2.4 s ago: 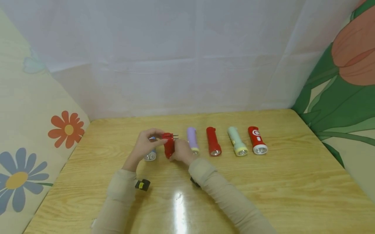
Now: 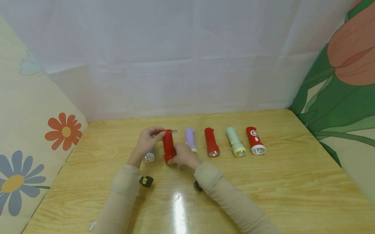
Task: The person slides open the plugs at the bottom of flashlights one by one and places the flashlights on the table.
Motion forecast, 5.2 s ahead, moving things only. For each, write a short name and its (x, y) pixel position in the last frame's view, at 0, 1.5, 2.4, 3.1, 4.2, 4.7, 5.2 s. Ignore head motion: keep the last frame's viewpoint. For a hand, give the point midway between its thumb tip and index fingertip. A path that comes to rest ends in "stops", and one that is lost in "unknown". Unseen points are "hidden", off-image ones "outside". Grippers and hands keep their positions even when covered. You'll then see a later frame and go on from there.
right hand: (170, 160) (170, 158) (171, 156) (170, 154) (173, 154) (175, 155) (186, 156)

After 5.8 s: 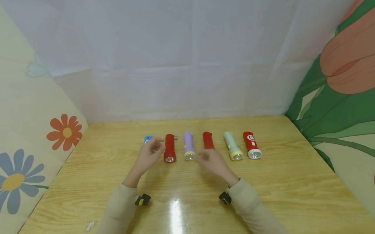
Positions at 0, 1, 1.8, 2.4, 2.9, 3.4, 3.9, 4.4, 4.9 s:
left hand: (165, 146) (169, 145) (178, 137) (181, 131) (182, 131) (183, 134) (184, 135) (185, 134) (185, 132)

